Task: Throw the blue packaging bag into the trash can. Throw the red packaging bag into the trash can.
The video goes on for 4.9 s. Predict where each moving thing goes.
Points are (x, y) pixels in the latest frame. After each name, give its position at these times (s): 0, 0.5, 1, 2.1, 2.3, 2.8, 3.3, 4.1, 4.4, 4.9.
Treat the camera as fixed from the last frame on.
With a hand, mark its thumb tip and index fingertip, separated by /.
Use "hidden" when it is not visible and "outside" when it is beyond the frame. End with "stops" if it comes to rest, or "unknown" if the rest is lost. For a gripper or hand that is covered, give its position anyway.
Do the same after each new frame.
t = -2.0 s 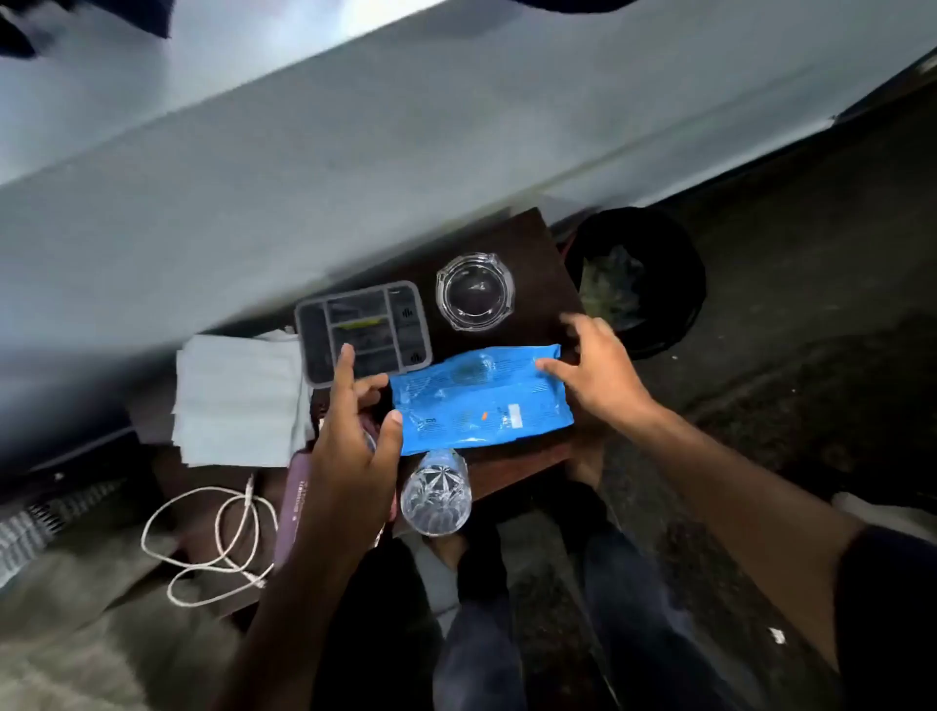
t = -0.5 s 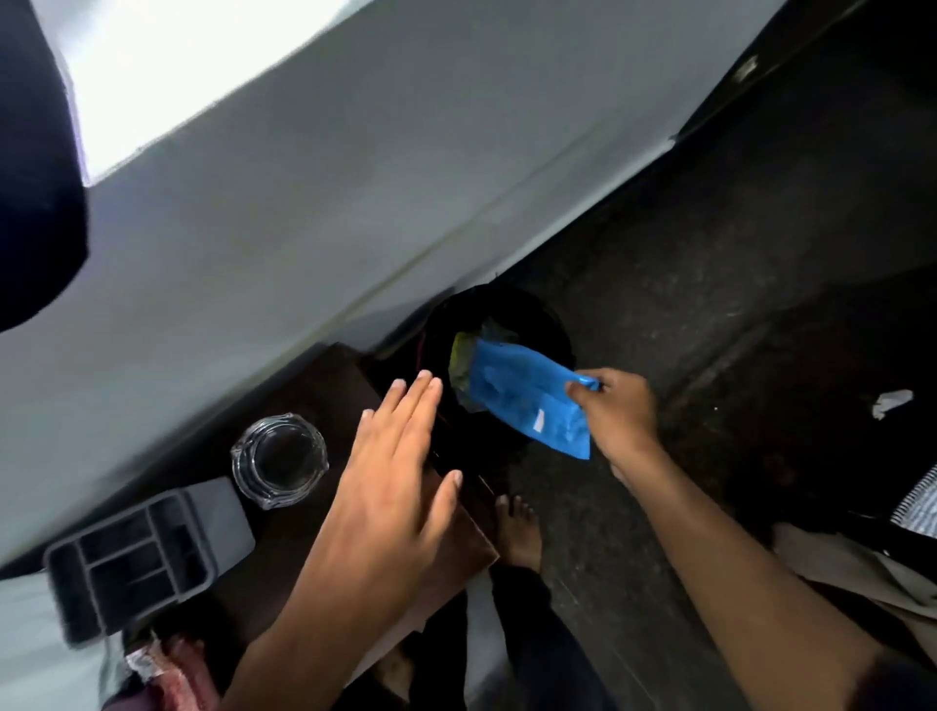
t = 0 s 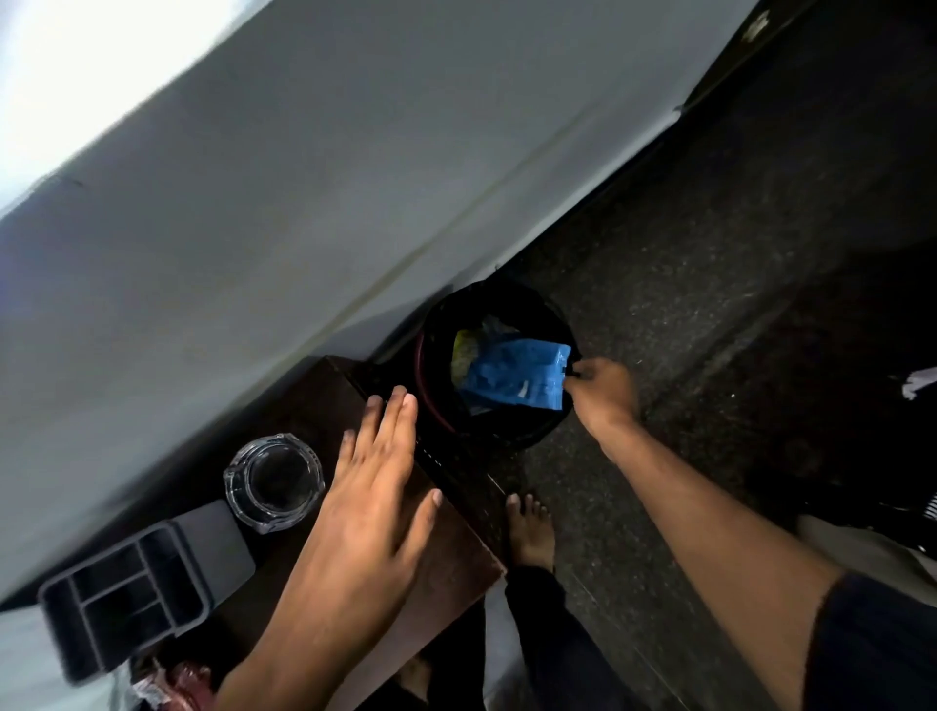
red and silver foil wrapper: (173, 686) (173, 686) (173, 686) outside outside outside (114, 699) (549, 399) (524, 378) (461, 372)
left hand: (437, 490)/(409, 391) (355, 583)/(347, 493) outside outside outside outside outside (426, 502)/(377, 409) (451, 461)/(416, 379) (401, 468)/(356, 390)
right hand: (569, 380)/(575, 370) (449, 440)/(436, 432) outside outside/(120, 692) (125, 707)/(133, 694) outside (160, 670)/(129, 645) (609, 394)/(616, 372) (570, 379)/(585, 361) (522, 391)/(542, 357)

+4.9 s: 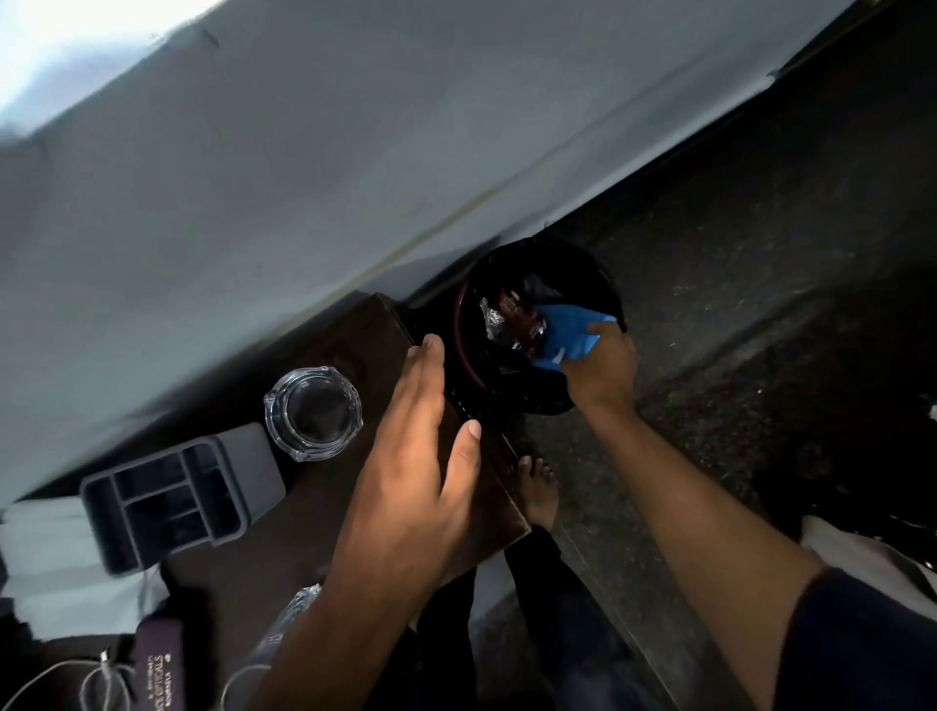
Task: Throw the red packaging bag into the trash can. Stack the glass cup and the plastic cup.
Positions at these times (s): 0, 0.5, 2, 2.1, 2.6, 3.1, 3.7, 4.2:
left hand: (471, 421)/(433, 335) (450, 485)/(407, 390) outside outside outside outside outside outside
right hand: (570, 359)/(595, 326) (521, 363)/(516, 346) outside outside outside outside outside outside

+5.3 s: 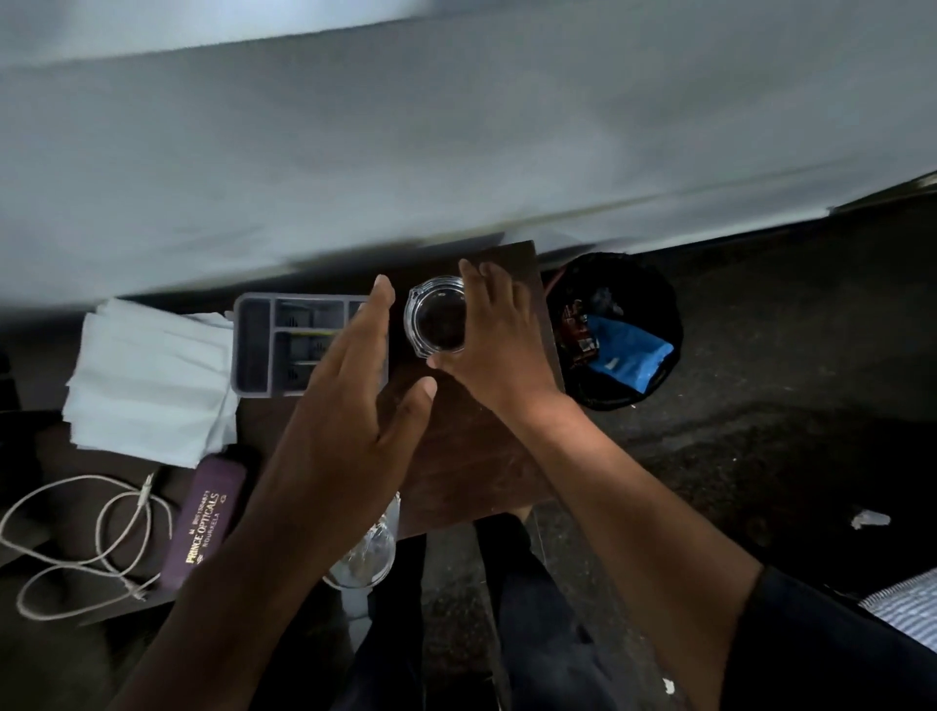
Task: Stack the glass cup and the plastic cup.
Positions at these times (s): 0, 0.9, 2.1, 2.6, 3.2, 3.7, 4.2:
short round glass cup: (442, 317) (464, 280) stops
tall clear plastic cup: (367, 547) (367, 547) (348, 537) (353, 533) (450, 381) (469, 270) (460, 273)
left hand: (426, 379)/(384, 275) (409, 380)/(362, 292) (202, 513)/(156, 423) (238, 543)/(204, 444) (381, 433)/(347, 340) (445, 357)/(409, 273) (425, 364)/(385, 283)
right hand: (429, 355)/(468, 259) (441, 322)/(475, 235) (357, 590)/(312, 508) (358, 576)/(312, 517) (449, 423)/(426, 339) (469, 297)/(469, 223) (461, 298)/(455, 223)

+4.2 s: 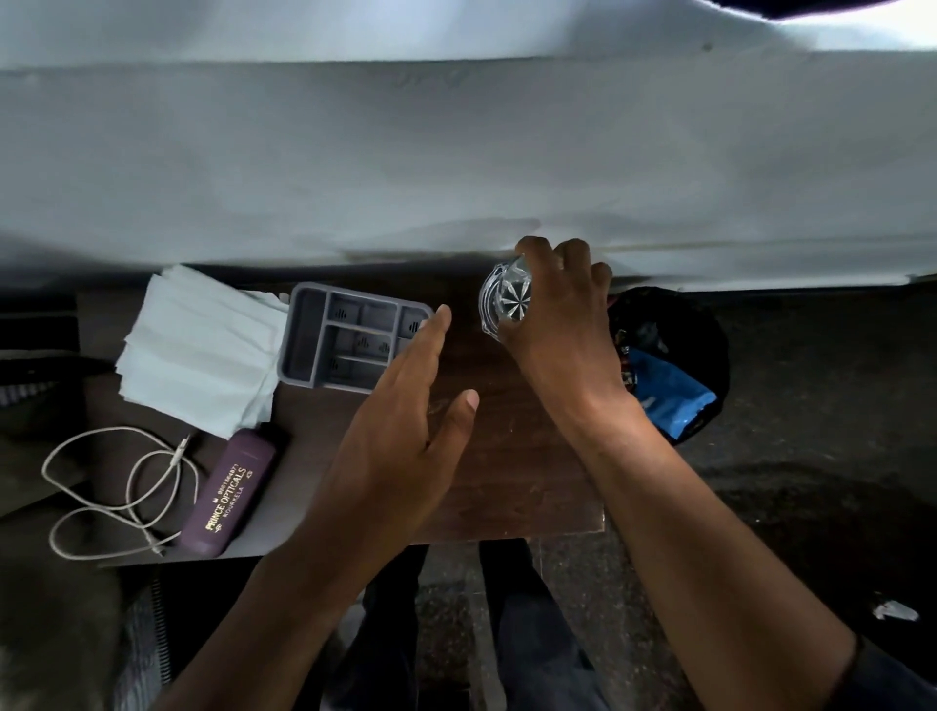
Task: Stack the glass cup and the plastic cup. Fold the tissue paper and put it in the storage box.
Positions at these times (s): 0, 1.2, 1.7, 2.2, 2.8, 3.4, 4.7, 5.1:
tall clear plastic cup: (515, 293) (558, 290) stops
gray compartment storage box: (356, 339) (364, 335) (359, 302) (377, 292) stops
stack of white tissues: (201, 349) (201, 349) (201, 349) (201, 349) (210, 348) (218, 354) (270, 359) (265, 337)
left hand: (475, 390)/(448, 301) (298, 404)/(278, 345) (297, 376)/(291, 323) (173, 409)/(168, 372) (170, 411)/(141, 364) (158, 398)/(136, 359) (247, 372)/(247, 344) (245, 330)/(272, 329)
right hand: (515, 321)/(523, 246) (393, 407)/(378, 340) (376, 352)/(359, 305) (274, 450)/(257, 405) (223, 366)/(248, 377) (218, 374)/(246, 359) (359, 338)/(332, 318) (285, 345)/(290, 366)

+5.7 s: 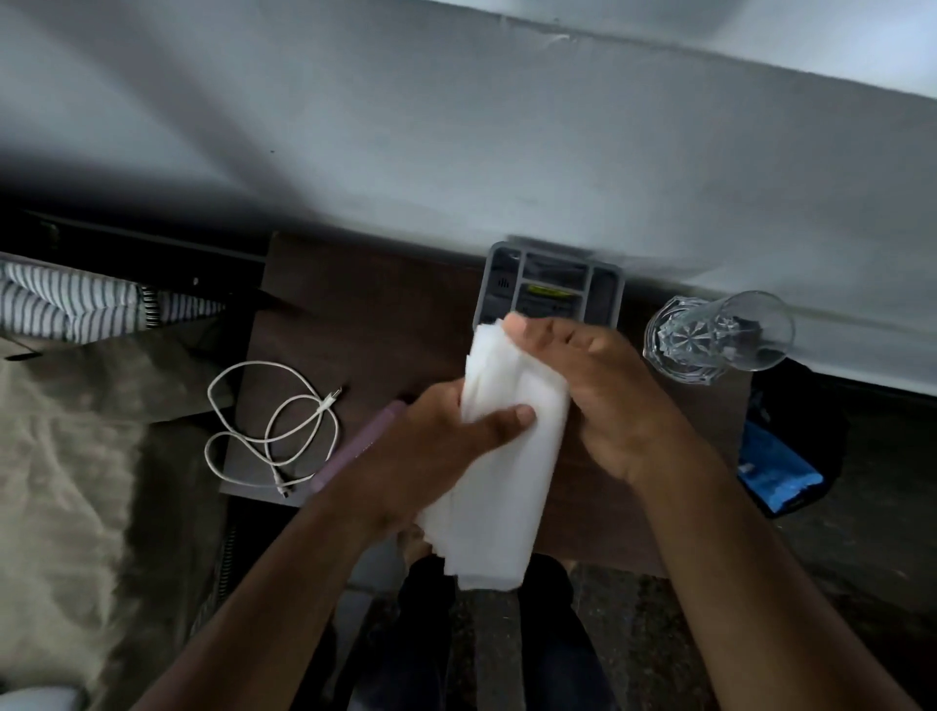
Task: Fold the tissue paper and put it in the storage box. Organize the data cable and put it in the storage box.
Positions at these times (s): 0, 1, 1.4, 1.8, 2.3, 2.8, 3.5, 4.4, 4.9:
stack of white tissues: (501, 452) (522, 387) (595, 263) (558, 251) (531, 256) (506, 267) stops
white data cable: (272, 427) (272, 427) (272, 427) (272, 427) (272, 427) (272, 427) (272, 427) (245, 437) (267, 431)
left hand: (527, 410)/(526, 418) (545, 330)/(527, 329) (505, 322)/(502, 284) (493, 276)/(518, 276) (457, 267)/(495, 273) (415, 294)/(435, 271) (280, 446)/(295, 426) (199, 502)/(197, 488) (256, 480)/(258, 469)
right hand: (505, 326)/(498, 343) (497, 422)/(491, 378) (539, 287)/(572, 265) (507, 279)/(532, 269) (499, 272)/(549, 266) (469, 309)/(525, 301) (329, 457)/(330, 433) (287, 400)/(312, 398) (309, 397)/(320, 391)

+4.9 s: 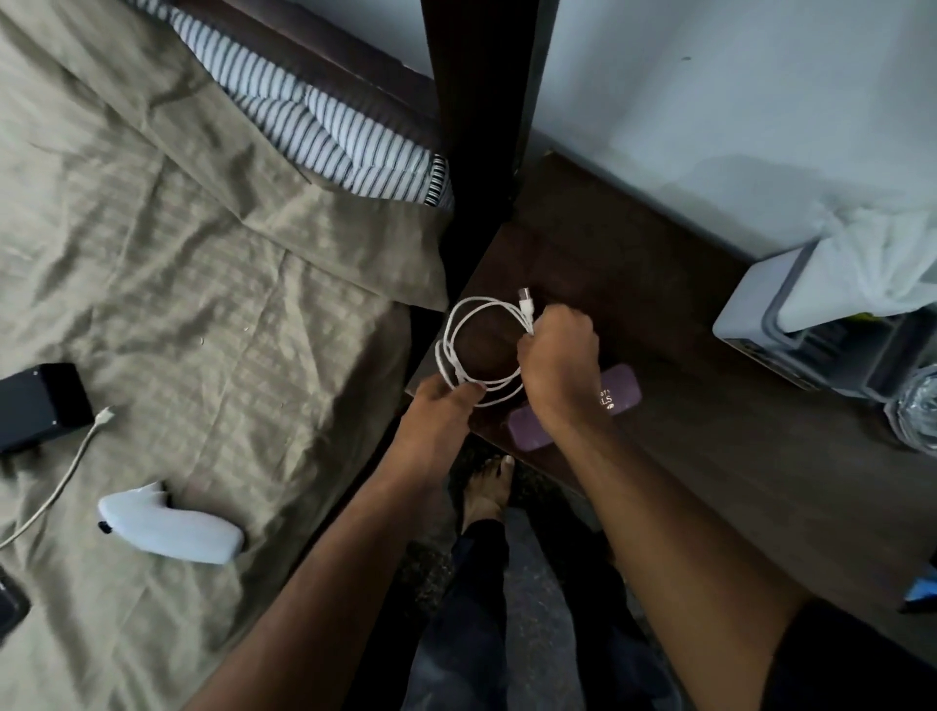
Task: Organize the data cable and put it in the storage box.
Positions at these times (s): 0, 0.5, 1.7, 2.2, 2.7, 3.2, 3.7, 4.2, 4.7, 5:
white data cable: (485, 349) (480, 338) (909, 390) outside outside outside outside outside outside outside
left hand: (480, 394)/(496, 385) (476, 336)/(436, 326) outside outside outside (916, 370)/(922, 345) (909, 396)/(923, 352) outside/(936, 350) (921, 377)/(910, 330) (822, 399)/(825, 362)
right hand: (537, 330)/(540, 328) (535, 325)/(524, 327) outside outside outside outside outside (915, 358)/(898, 375) (927, 362)/(887, 379) (898, 372)/(903, 397)

